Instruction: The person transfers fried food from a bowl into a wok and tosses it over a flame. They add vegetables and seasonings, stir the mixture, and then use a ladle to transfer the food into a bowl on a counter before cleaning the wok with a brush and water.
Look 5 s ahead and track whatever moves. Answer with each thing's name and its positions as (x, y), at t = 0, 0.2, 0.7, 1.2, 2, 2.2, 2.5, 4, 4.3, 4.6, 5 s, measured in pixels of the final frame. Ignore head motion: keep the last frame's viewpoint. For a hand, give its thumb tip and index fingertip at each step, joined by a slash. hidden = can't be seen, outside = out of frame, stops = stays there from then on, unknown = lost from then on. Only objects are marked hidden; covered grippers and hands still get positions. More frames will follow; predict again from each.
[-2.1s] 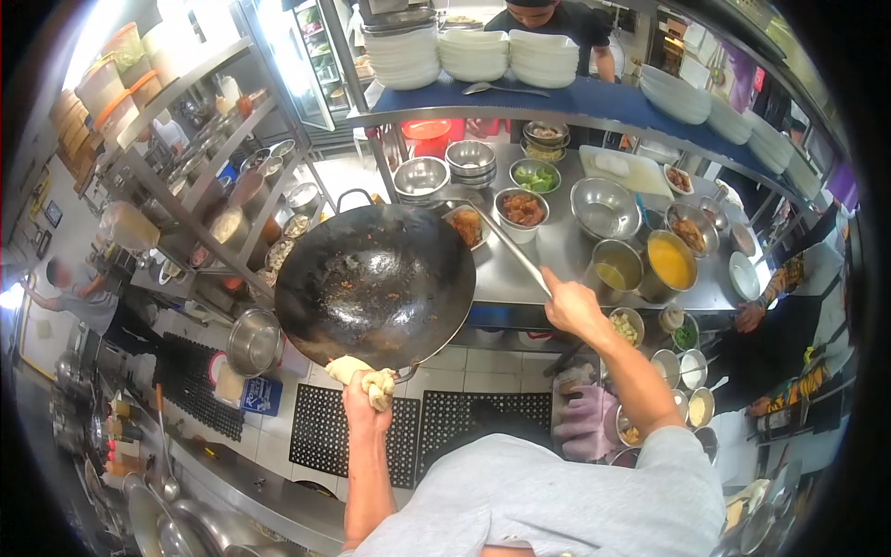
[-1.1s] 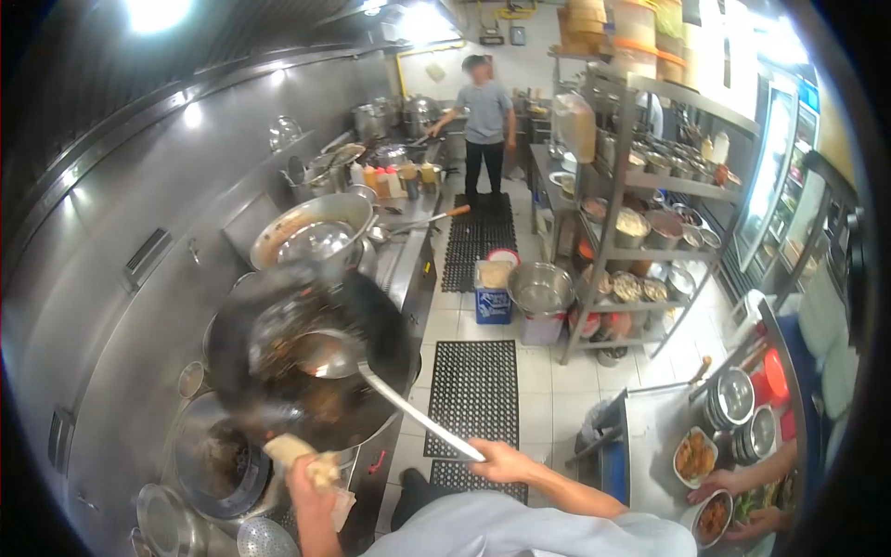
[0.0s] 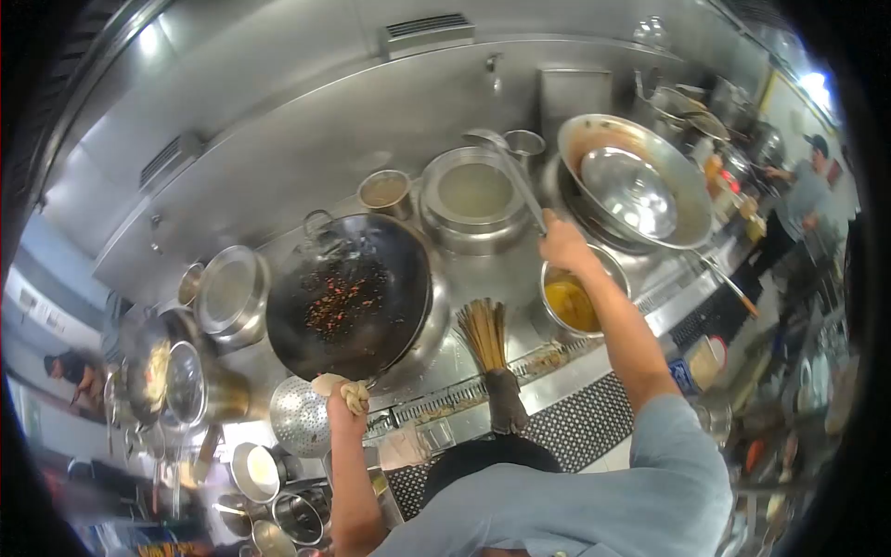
long metal ladle: (519, 181) (514, 206) (494, 153) (506, 220) (395, 372) (389, 363) (387, 360) (524, 358) (539, 339) (534, 332) (534, 332)
beige cloth: (343, 391) (342, 391) (344, 388) (334, 386) (344, 376) (346, 377) (345, 378) (423, 482) (494, 457) (467, 476) (380, 494)
left hand: (343, 380)/(350, 382) (340, 383)/(346, 384) (345, 381)/(346, 379) (339, 379)/(336, 377) (344, 372)/(339, 373) (346, 371)/(342, 372) (344, 372)/(340, 371) (413, 476)/(438, 465) (491, 464)/(496, 447) (457, 476)/(469, 452) (380, 502)/(399, 485)
right hand: (545, 236)/(549, 212) (513, 203)/(511, 208) (524, 190)/(524, 187) (526, 213)/(532, 218) (410, 449)/(410, 420) (421, 456)/(422, 420) (424, 455)/(423, 417) (537, 429)/(546, 398) (559, 405)/(570, 378) (487, 405)/(505, 372) (493, 407)/(503, 370)

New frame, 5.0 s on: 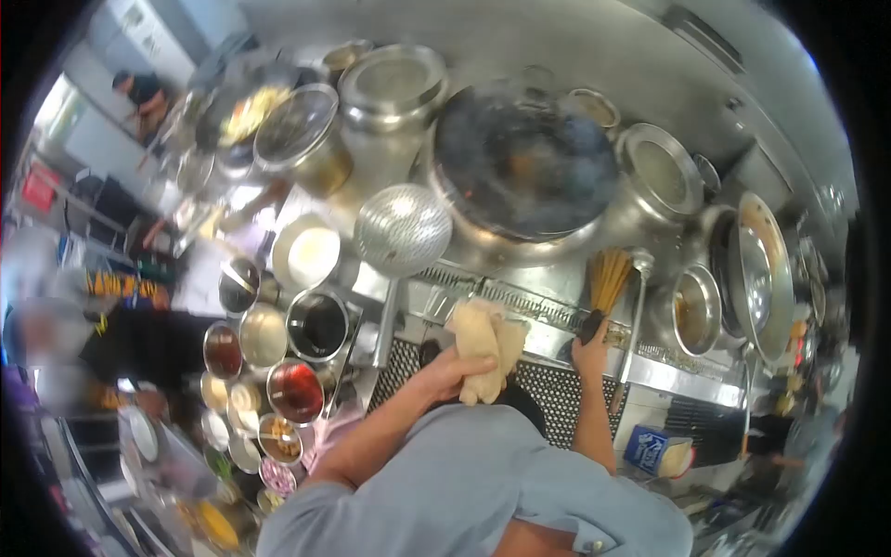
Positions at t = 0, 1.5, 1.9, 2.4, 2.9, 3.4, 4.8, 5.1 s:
black wok: (525, 160) (525, 160) (525, 160) (525, 159) (517, 161) (506, 173) (504, 164) (520, 161)
beige cloth: (484, 348) (402, 325) (382, 330) (494, 243) (490, 225) (453, 208) (446, 229) (491, 220)
bamboo wok brush: (603, 292) (522, 188) (506, 136) (519, 128) (539, 131) (656, 188) (671, 281) (770, 121)
left hand: (489, 356)/(502, 350) (394, 325)/(415, 314) (390, 330)/(391, 321) (482, 219)/(500, 226) (500, 220)/(493, 209) (463, 212)/(439, 200) (466, 228)/(461, 219) (503, 212)/(494, 209)
right hand: (578, 342)/(610, 317) (565, 225)/(556, 189) (530, 168)/(528, 153) (534, 165)/(533, 150) (551, 166)/(548, 161) (660, 240)/(664, 217) (640, 310)/(646, 291) (754, 189)/(775, 161)

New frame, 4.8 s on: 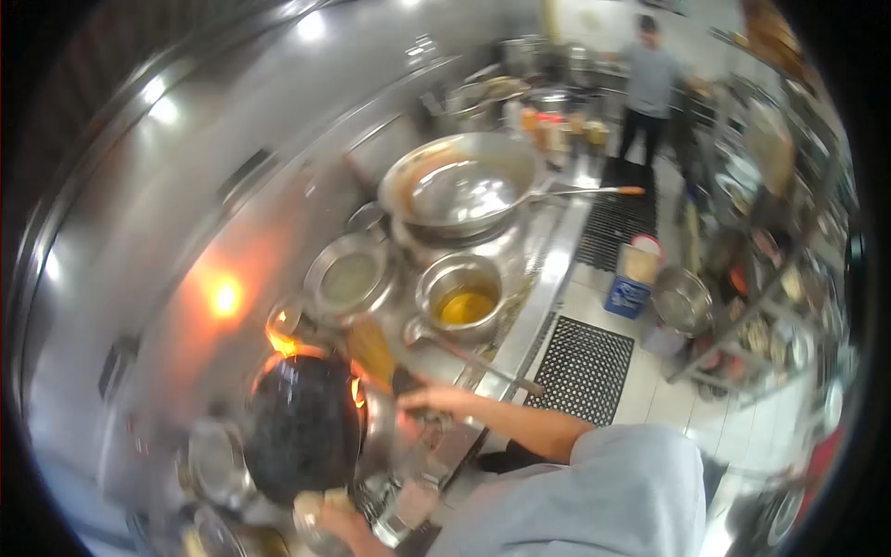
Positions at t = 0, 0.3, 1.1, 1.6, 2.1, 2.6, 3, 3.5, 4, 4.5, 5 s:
long metal ladle: (471, 359) (471, 359) (471, 359) (471, 359) (471, 359) (471, 359) (465, 354) (457, 347) (449, 339) (481, 292) (515, 301)
beige cloth: (323, 507) (319, 480) outside outside (347, 517) (338, 495) outside outside outside outside outside
bamboo wok brush: (386, 365) (226, 263) (295, 427) (290, 452) (311, 434) (296, 436) (392, 360) (433, 398) stops
left hand: (325, 494)/(321, 492) (313, 472)/(315, 472) outside outside (328, 530)/(345, 503) (326, 494)/(338, 485) outside unknown
right hand: (402, 404)/(404, 374) (276, 313)/(272, 253) (320, 426)/(298, 435) (309, 463)/(287, 459) (343, 405)/(322, 397) (325, 410)/(309, 414) (429, 371)/(410, 349) (426, 490)/(405, 478) (487, 374)/(486, 372) (513, 336)/(508, 330) (540, 308)/(543, 307)

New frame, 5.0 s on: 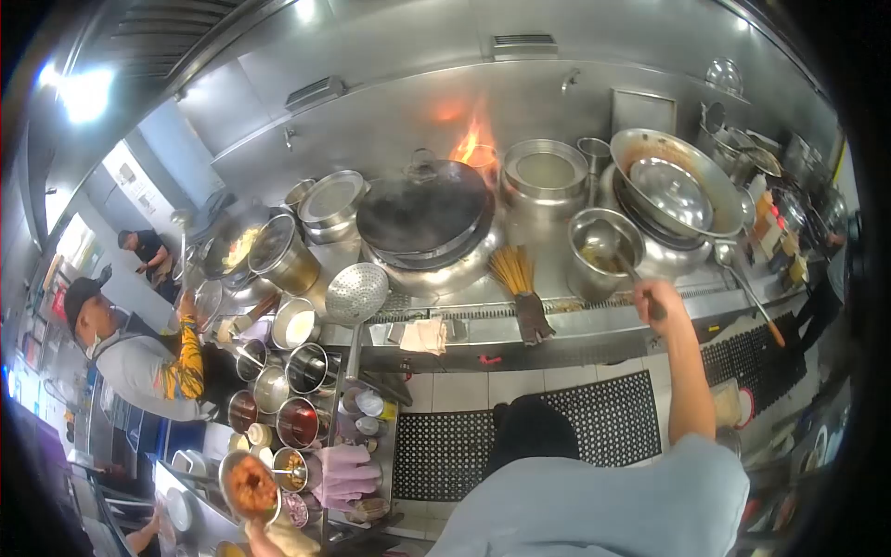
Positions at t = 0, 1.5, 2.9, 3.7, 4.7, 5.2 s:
long metal ladle: (629, 274) (450, 223) (288, 377) (274, 461) (340, 234) (455, 214)
beige cloth: (292, 542) hidden outside outside (368, 371) (392, 259)
small steel bowl: (251, 487) (331, 77) (345, 556) outside hidden hidden
left hand: (261, 513)/(265, 509) (318, 91)/(316, 85) outside outside (339, 365)/(372, 351) (388, 245)/(399, 252)
right hand: (638, 287)/(640, 290) (479, 300)/(490, 287) (387, 396)/(381, 394) (365, 453)/(362, 448) (440, 318)/(423, 318) (490, 281)/(491, 268)

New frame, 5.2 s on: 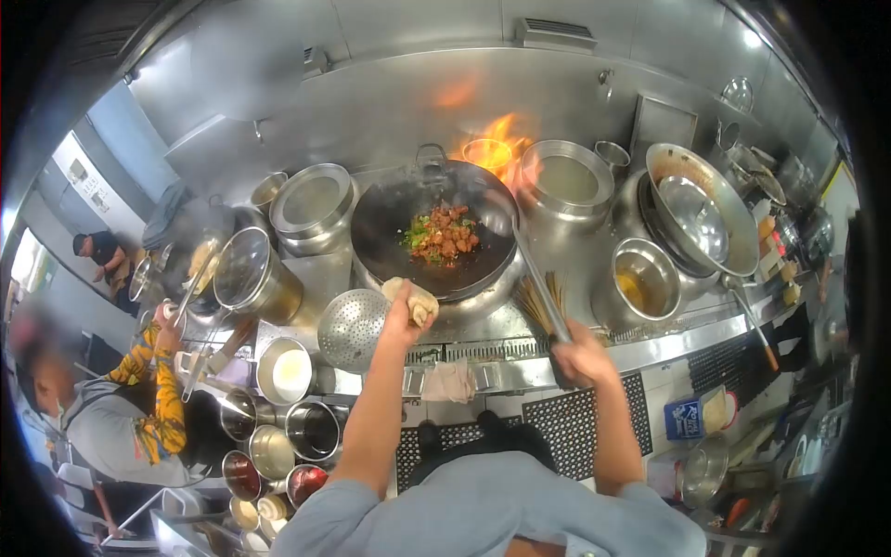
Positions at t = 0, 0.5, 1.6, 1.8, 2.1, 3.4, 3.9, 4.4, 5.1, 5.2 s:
black wok: (434, 228) (439, 241) (438, 245) (443, 236) (438, 240) (449, 233) (451, 251) stops
long metal ladle: (536, 278) (491, 302) (491, 301) (460, 258) (481, 285) (498, 263) (469, 318) stops
beige cloth: (412, 299) (424, 308) (417, 310) (424, 324) (414, 313) (430, 332) (421, 336) (425, 348) stops
left hand: (407, 283)/(419, 289) (426, 291)/(432, 295) (422, 295)/(426, 296) (428, 315)/(429, 313) (417, 302)/(418, 306) (436, 323)/(407, 311) (424, 331)/(426, 326) (432, 340)/(437, 340) (430, 339)/(430, 331) (433, 342)/(430, 331)
right hand: (559, 351)/(553, 328) (553, 357)/(544, 336) (558, 349)/(536, 318) (506, 313)/(503, 286) (550, 344)/(529, 311) (505, 311)/(504, 306) (497, 379)/(483, 394) (499, 358)/(473, 370) (490, 260)/(492, 261) (470, 234)/(472, 233)

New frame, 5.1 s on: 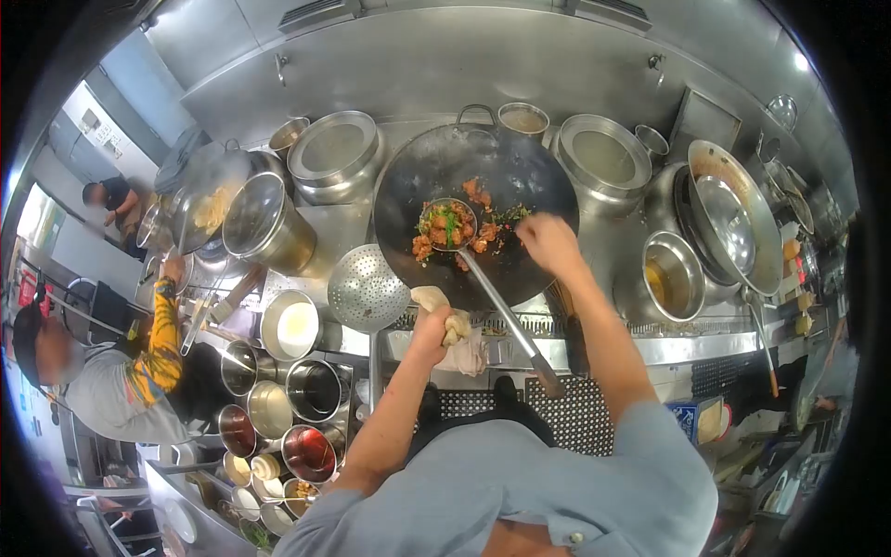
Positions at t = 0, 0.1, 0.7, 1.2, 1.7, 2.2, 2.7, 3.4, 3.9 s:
black wok: (476, 217) (476, 215) (473, 213) (472, 213) (473, 217) (472, 219) (470, 219) (462, 222) (455, 223)
piece of fried food: hidden hidden hidden hidden hidden hidden (485, 236) (374, 260) (347, 289)
right hand: (523, 232)/(525, 233) (502, 200)/(504, 200) (484, 185)/(482, 181) (489, 212)/(485, 205) (498, 199)/(499, 197) (500, 212)/(497, 210) (496, 245)/(492, 241) (383, 258)/(378, 256) (535, 318)/(541, 325)

